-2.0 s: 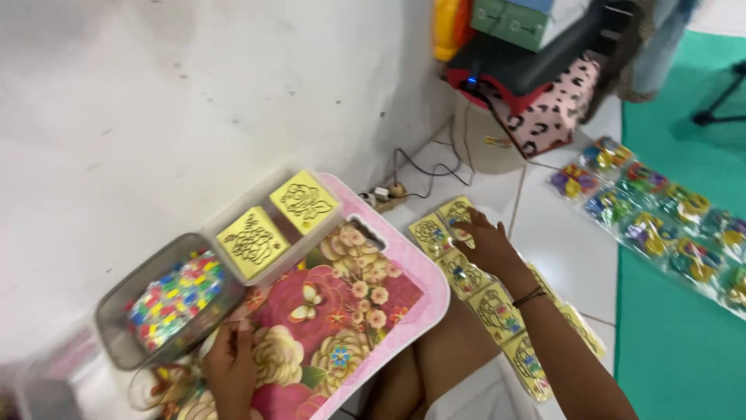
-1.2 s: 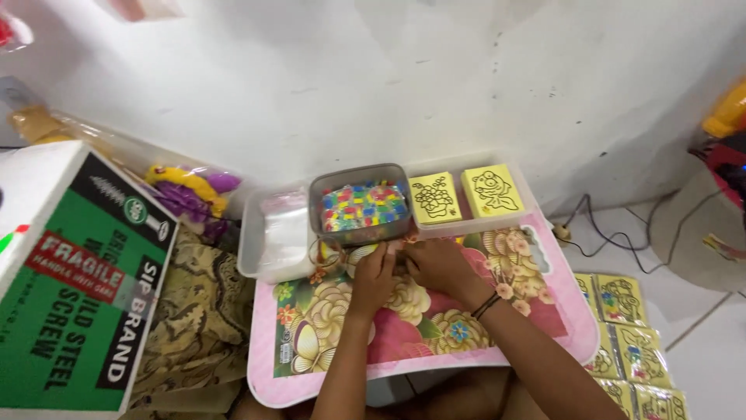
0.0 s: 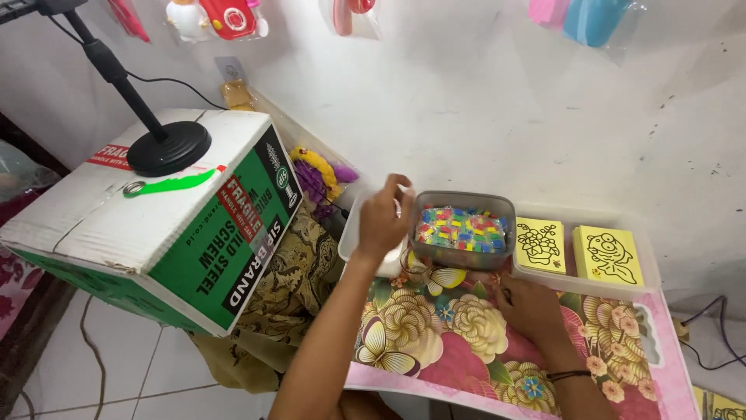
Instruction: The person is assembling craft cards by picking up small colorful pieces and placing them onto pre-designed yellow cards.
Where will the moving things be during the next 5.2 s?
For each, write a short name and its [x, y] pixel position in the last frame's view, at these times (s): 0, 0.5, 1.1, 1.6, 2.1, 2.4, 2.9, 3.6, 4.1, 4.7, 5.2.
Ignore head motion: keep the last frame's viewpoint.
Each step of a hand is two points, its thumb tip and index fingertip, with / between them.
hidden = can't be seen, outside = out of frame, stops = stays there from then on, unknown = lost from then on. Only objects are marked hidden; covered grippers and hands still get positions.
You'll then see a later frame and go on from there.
clear plastic sleeve: [381, 230] [386, 234] [388, 237] [483, 264] [510, 319] [500, 324] [512, 293] [509, 293] [516, 291] [507, 290] [510, 288]
left hand: [411, 193]/[409, 187] [396, 254]/[384, 230] [378, 222]/[382, 218] [464, 258]/[479, 248] [498, 334]/[510, 324] [485, 332]/[512, 295] [488, 292]/[492, 297] [484, 291]/[482, 300] [486, 291]/[485, 297] [464, 275]/[487, 294] [489, 300]/[485, 313]
right hand: [496, 289]/[511, 299] [497, 292]/[513, 304] [499, 292]/[513, 301] [513, 285]/[516, 302] [511, 302]/[510, 298] [522, 297]/[518, 294] [538, 284]/[531, 282] [539, 280]/[532, 280] [557, 283]/[542, 276] [541, 279]/[522, 277] [549, 276]/[529, 270]

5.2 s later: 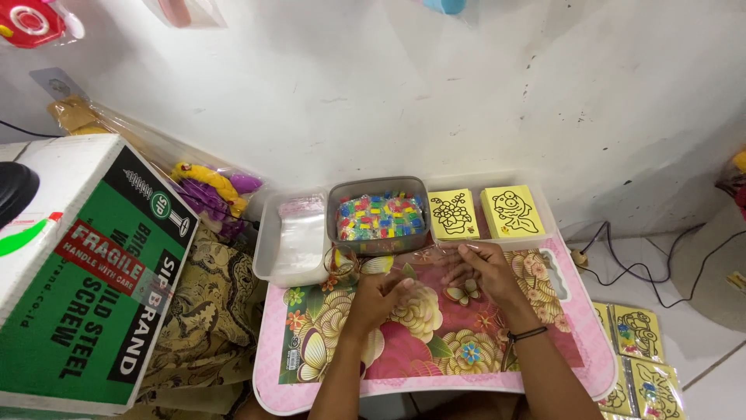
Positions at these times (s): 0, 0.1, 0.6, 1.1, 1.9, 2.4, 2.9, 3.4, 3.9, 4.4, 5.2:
clear plastic sleeve: [429, 268] [430, 270] [428, 267] [418, 256] [423, 259] [425, 260] [418, 273] [417, 267] stops
yellow card with flower drawing: [453, 213] [453, 213] [453, 213] [457, 210] [462, 205] [481, 196] [468, 222] [476, 225] [469, 233] [440, 250] [432, 252]
left hand: [413, 284]/[412, 297] [413, 279]/[410, 300] [405, 271]/[407, 305] [396, 268]/[410, 279] [394, 268]/[410, 277] [395, 269]/[411, 280] [399, 270]/[411, 282] [399, 273]/[409, 288] [406, 279]/[412, 287] [411, 285]/[410, 286] [411, 277]/[412, 283]
right hand: [462, 246]/[445, 244] [464, 245]/[448, 243] [509, 219]/[507, 221] [463, 224]/[490, 223] [476, 215]/[489, 229] [492, 217]/[498, 193] [480, 239]/[496, 187] [498, 236]/[519, 209] [484, 248]/[513, 208] [474, 244]/[475, 239] [468, 241]/[466, 242]

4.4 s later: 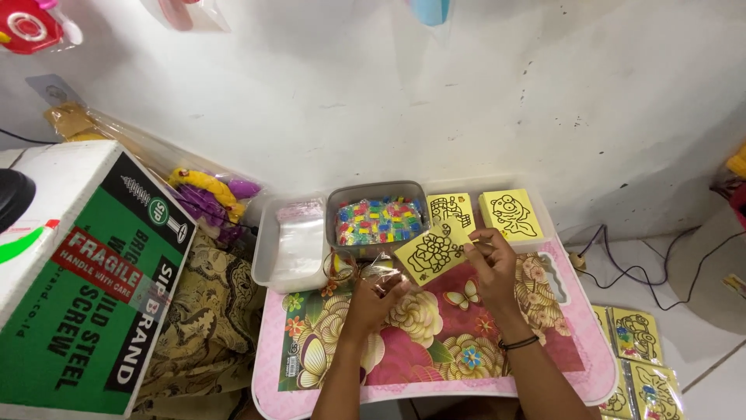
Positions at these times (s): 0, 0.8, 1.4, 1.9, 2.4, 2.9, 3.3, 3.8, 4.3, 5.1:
clear plastic sleeve: [413, 268] [413, 264] [410, 263] [413, 270] [424, 257] [424, 260] [426, 263] [419, 262] [423, 261] [426, 262]
yellow card with flower drawing: [435, 251] [427, 253] [413, 261] [405, 273] [415, 260] [415, 265] [417, 266] [409, 266] [414, 265] [422, 267]
left hand: [406, 286]/[405, 287] [406, 278]/[407, 284] [402, 280]/[399, 297] [398, 281]/[401, 277] [401, 277]/[400, 293] [405, 283]/[398, 303] [404, 276]/[398, 301] [398, 280]/[399, 288] [405, 278]/[402, 300] [398, 277]/[399, 304]
right hand: [468, 244]/[469, 239] [462, 242]/[460, 242] [435, 260]/[440, 250] [435, 267]/[430, 266] [447, 251]/[445, 239] [444, 256]/[440, 253] [452, 253]/[449, 250] [441, 265]/[439, 248] [448, 258]/[448, 247] [447, 257]/[447, 240]

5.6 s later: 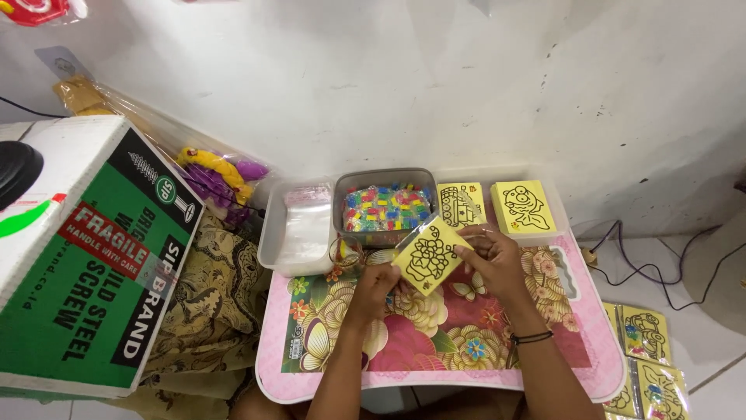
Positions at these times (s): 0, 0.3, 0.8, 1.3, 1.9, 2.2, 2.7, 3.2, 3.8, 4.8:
left hand: [400, 267]/[405, 288] [412, 273]/[407, 298] [408, 272]/[407, 292] [411, 271]/[404, 298] [408, 263]/[404, 297] [407, 264]/[404, 296] [410, 265]/[404, 299] [407, 269]/[394, 300] [407, 267]/[401, 299] [398, 261]/[406, 284]

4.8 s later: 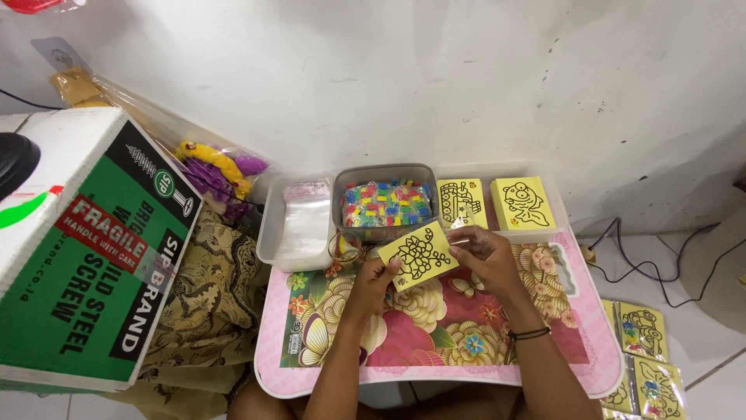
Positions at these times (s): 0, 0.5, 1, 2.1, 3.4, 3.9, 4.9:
clear plastic sleeve: [429, 253] [428, 251] [429, 250] [430, 247] [407, 254] [423, 249] [429, 247]
small packet of colorful pieces: hidden hidden hidden hidden hidden [390, 201] [477, 191]
right hand: [452, 251]/[450, 237] [448, 250]/[450, 237] [448, 248]/[450, 236] [473, 230]/[477, 237] [358, 232]/[365, 233] [389, 204]/[384, 194] [479, 191]/[481, 178]

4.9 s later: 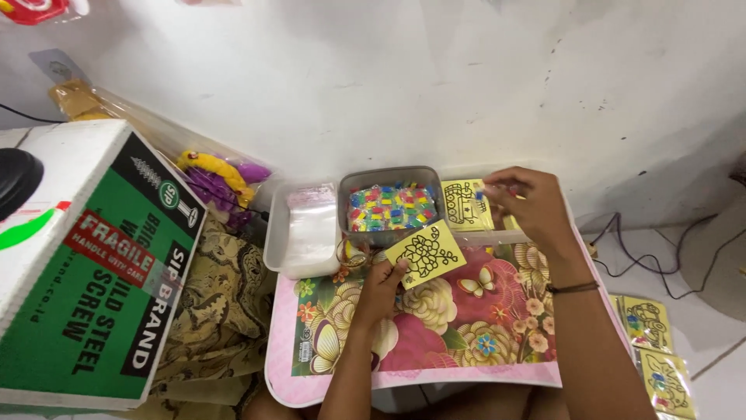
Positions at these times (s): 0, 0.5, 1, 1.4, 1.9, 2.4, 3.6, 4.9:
clear plastic sleeve: [436, 251] [447, 258] [446, 265] [446, 274] [441, 279] [444, 272] [445, 278] [437, 263]
yellow card with flower drawing: [424, 254] [432, 261] [433, 268] [433, 276] [427, 279] [431, 274] [433, 280] [424, 266]
small packet of colorful pieces: [484, 194] [491, 238] [457, 249] [437, 263] [421, 269] [426, 261] [425, 267] [408, 254]
left hand: [405, 258]/[408, 281] [410, 266]/[418, 280] [412, 270]/[414, 285] [405, 272]/[409, 289] [412, 273]/[415, 284] [411, 276]/[413, 268] [419, 272]/[400, 303] [407, 259]/[403, 283]
right hand: [485, 193]/[487, 180] [506, 240]/[506, 216] [467, 255]/[471, 217] [458, 266]/[459, 250] [431, 275]/[449, 275] [438, 274]/[445, 273] [434, 263]/[440, 261] [485, 248]/[487, 263]

